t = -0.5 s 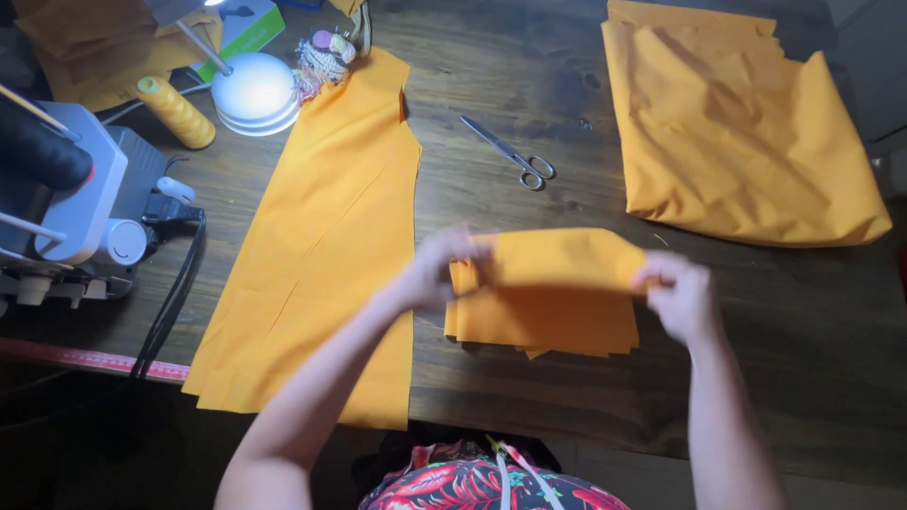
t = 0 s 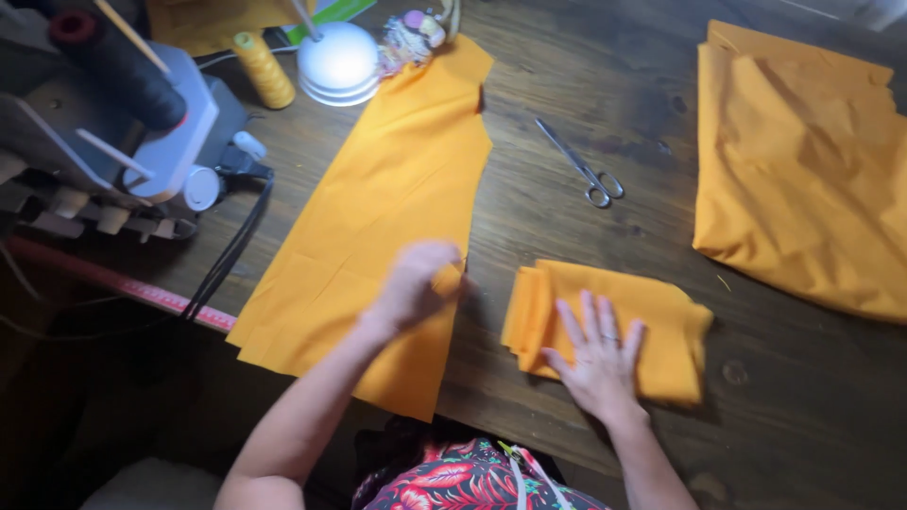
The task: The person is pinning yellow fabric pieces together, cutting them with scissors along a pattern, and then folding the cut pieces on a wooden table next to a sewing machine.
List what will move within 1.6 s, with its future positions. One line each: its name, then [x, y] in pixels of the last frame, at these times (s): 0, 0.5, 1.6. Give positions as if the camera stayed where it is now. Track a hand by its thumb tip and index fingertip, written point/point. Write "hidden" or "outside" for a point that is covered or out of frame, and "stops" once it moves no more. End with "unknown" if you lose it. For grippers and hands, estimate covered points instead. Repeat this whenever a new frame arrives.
folded yellow fabric bundle: [609, 330] [671, 339] [671, 339]
yellow cut garment panel: [385, 227] [396, 238] [447, 251]
left hand: [461, 277]/[449, 276] [360, 208]/[358, 205] [407, 238]/[375, 183]
right hand: [547, 351]/[566, 302] [469, 262]/[480, 248] [504, 271]/[527, 238]

